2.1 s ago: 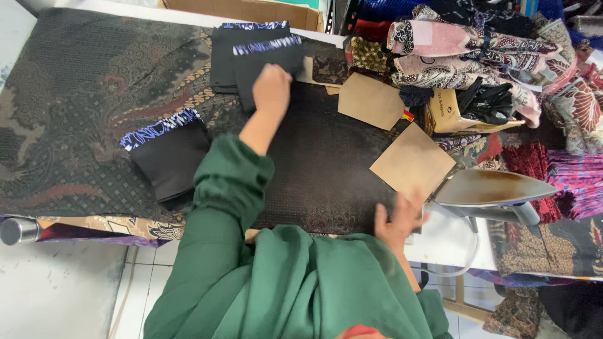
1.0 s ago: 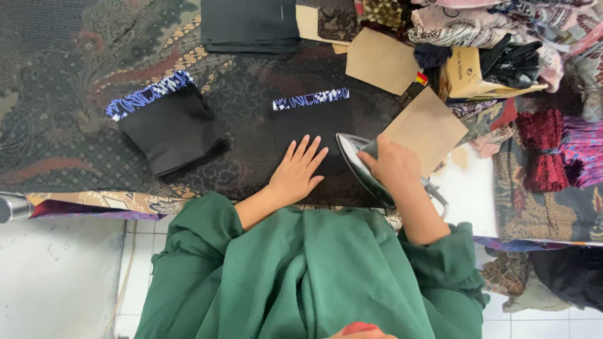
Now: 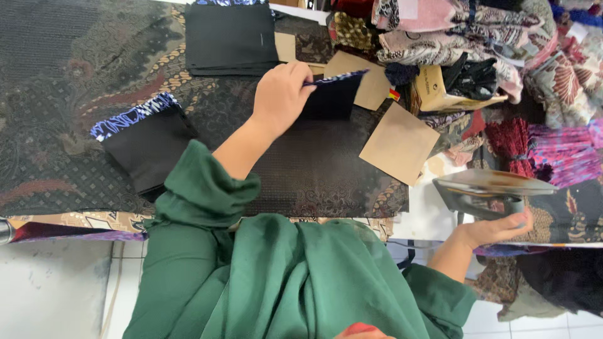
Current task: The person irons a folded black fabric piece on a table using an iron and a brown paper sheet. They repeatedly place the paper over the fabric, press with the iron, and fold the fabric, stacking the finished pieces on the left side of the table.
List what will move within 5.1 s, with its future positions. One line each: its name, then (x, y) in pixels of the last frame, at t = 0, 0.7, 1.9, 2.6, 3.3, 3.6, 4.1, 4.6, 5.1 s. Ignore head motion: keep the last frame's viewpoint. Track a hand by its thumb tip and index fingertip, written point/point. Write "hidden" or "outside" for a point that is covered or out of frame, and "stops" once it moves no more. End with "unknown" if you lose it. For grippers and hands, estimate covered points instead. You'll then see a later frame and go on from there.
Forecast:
black fabric piece with blue patterned trim: (330, 97) (307, 150) (301, 157) stops
clothes iron: (490, 192) (480, 201) stops
square brown paper template: (399, 143) (391, 139) (300, 160) stops
left hand: (311, 89)/(304, 84) (302, 207)/(304, 178) (273, 195)/(273, 166) (273, 196)/(273, 167) (274, 194)/(274, 167) (272, 196)/(273, 169) (273, 197)/(276, 173) (295, 184)/(291, 168) (310, 183)/(322, 155)
right hand: (530, 222)/(526, 210) (393, 166)/(388, 146) (322, 195)/(324, 177) (324, 193)/(325, 179) (326, 194)/(328, 179) (325, 194)/(326, 180) (324, 196)/(326, 180) (325, 196)/(326, 181) (333, 184)/(330, 173)

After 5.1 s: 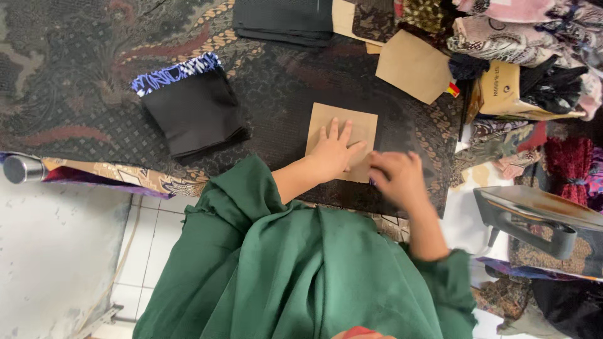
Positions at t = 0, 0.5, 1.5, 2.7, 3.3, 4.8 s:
clothes iron: (534, 217) (534, 217) (534, 217) (400, 195) (391, 171) (387, 174)
left hand: (346, 169)/(363, 140) (347, 173)/(364, 144) (345, 172)/(370, 154) (347, 174)/(369, 153) (349, 171)/(367, 147) (354, 169)/(364, 142)
right hand: (371, 174)/(371, 162) (380, 116)/(386, 120) (444, 211)/(506, 237) (398, 172)/(423, 172) (391, 153)/(412, 154) (385, 145)/(406, 145)

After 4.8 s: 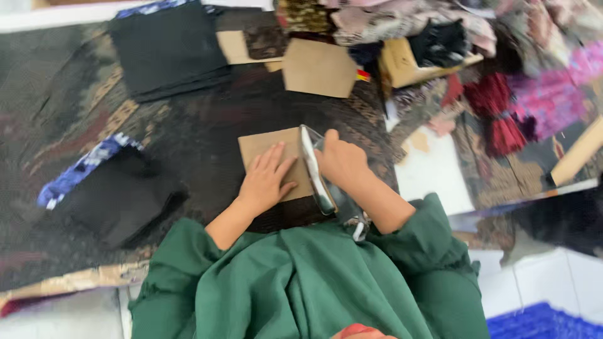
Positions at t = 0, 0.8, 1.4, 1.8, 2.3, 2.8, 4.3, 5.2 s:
black fabric piece with blue patterned trim: (273, 160) (276, 154) (274, 153) (273, 159) (275, 159) (279, 167) (262, 176) (269, 171)
clothes iron: (327, 176) (325, 174) (328, 176) (332, 196) (338, 134) (332, 132) (273, 138) (292, 134)
left hand: (294, 185)/(292, 156) (302, 118)/(295, 109) (301, 120)/(298, 116) (296, 141)/(298, 132) (301, 153)/(299, 138) (267, 148)/(267, 127) (222, 176)/(221, 174) (238, 162)/(234, 157)
right hand: (314, 151)/(333, 144) (314, 150)/(332, 139) (314, 150)/(331, 138) (316, 174)/(333, 162) (330, 125)/(342, 103) (294, 120)/(317, 109) (237, 147)/(252, 130) (257, 141)/(272, 126)

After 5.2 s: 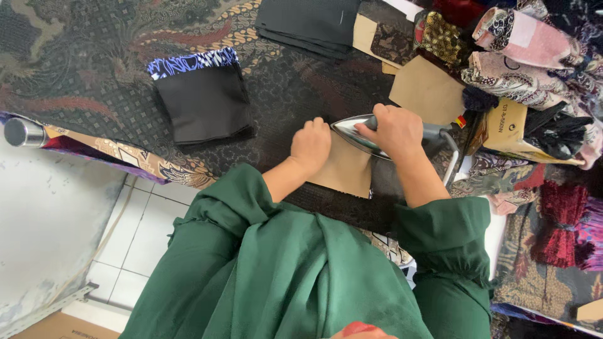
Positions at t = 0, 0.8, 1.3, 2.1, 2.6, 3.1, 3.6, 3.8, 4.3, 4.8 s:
clothes iron: (388, 137) (363, 120) (363, 120) (363, 120) (363, 120) (363, 120) (330, 112) (325, 123) (331, 133) (340, 128)
left hand: (323, 136)/(323, 130) (311, 171)/(308, 158) (307, 177)/(310, 164) (307, 184)/(312, 167) (327, 196)/(350, 175) (326, 195)/(360, 177) (334, 200)/(359, 189) (333, 202)/(354, 190) (356, 200)/(365, 188) (302, 186)/(309, 174)
right hand: (358, 126)/(380, 121) (347, 132)/(361, 103) (370, 207)/(370, 188) (368, 207)/(368, 189) (367, 209)/(367, 191) (362, 156)/(372, 139) (307, 130)/(319, 117) (306, 146)/(314, 134) (314, 161)/(319, 150) (326, 154)/(332, 145)

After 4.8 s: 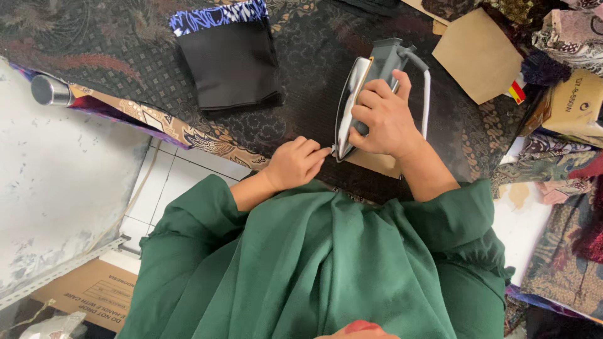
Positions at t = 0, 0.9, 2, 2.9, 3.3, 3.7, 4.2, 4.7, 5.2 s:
black fabric piece with blue patterned trim: (372, 146) (382, 131) (370, 135) (372, 138) (376, 129) (376, 129) (376, 129) (376, 129) (379, 115)
clothes iron: (370, 99) (570, 208) (572, 221) stops
square brown paper template: (375, 153) (375, 153) (375, 153) (375, 153) (375, 153) (375, 153) (375, 153) (374, 134) (367, 155)
pentagonal brown paper template: (478, 56) (478, 56) (416, 52) (350, 107) (355, 135) (427, 125) (394, 163) (525, 94) (525, 94)
left hand: (322, 162)/(331, 150) (325, 159)/(338, 152) (318, 164)/(330, 154) (317, 166)/(328, 154) (311, 141)/(318, 130) (333, 143)/(340, 126) (333, 150)/(343, 131) (341, 122)/(350, 97) (357, 113)/(365, 81)
right hand: (351, 129)/(359, 119) outside (420, 84)/(417, 69) (358, 132)/(341, 116) (349, 158)/(330, 142) (423, 163)/(410, 130) (393, 189)/(385, 163) (368, 167)/(379, 140) (355, 188)/(352, 172)

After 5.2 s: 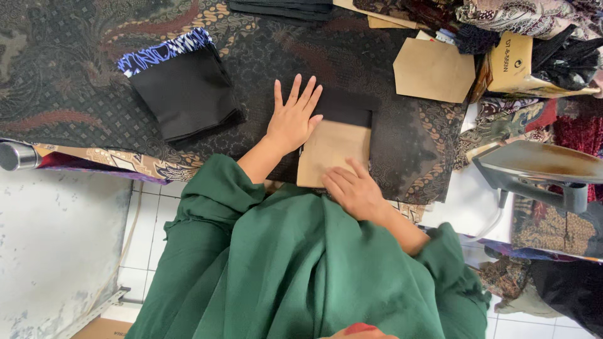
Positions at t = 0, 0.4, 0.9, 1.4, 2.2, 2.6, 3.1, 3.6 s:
black fabric piece with blue patterned trim: (339, 115) (337, 128) (335, 128) (340, 126) (242, 111) (189, 99) stops
square brown paper template: (334, 154) (424, 83) (432, 69) stops
left hand: (319, 117)/(318, 86) (302, 116)/(301, 97) (296, 164)/(301, 149) (301, 160)/(306, 150) (184, 100)/(165, 97) (132, 89)/(107, 81) (195, 131)/(174, 101) (187, 128)/(159, 99)
right hand: (332, 188)/(325, 173) (434, 124)/(430, 110) (370, 177)/(364, 165) (366, 172)/(362, 162) (290, 76)/(280, 67) (202, 57)/(186, 46) (233, 131)/(227, 121) (257, 119)/(235, 112)

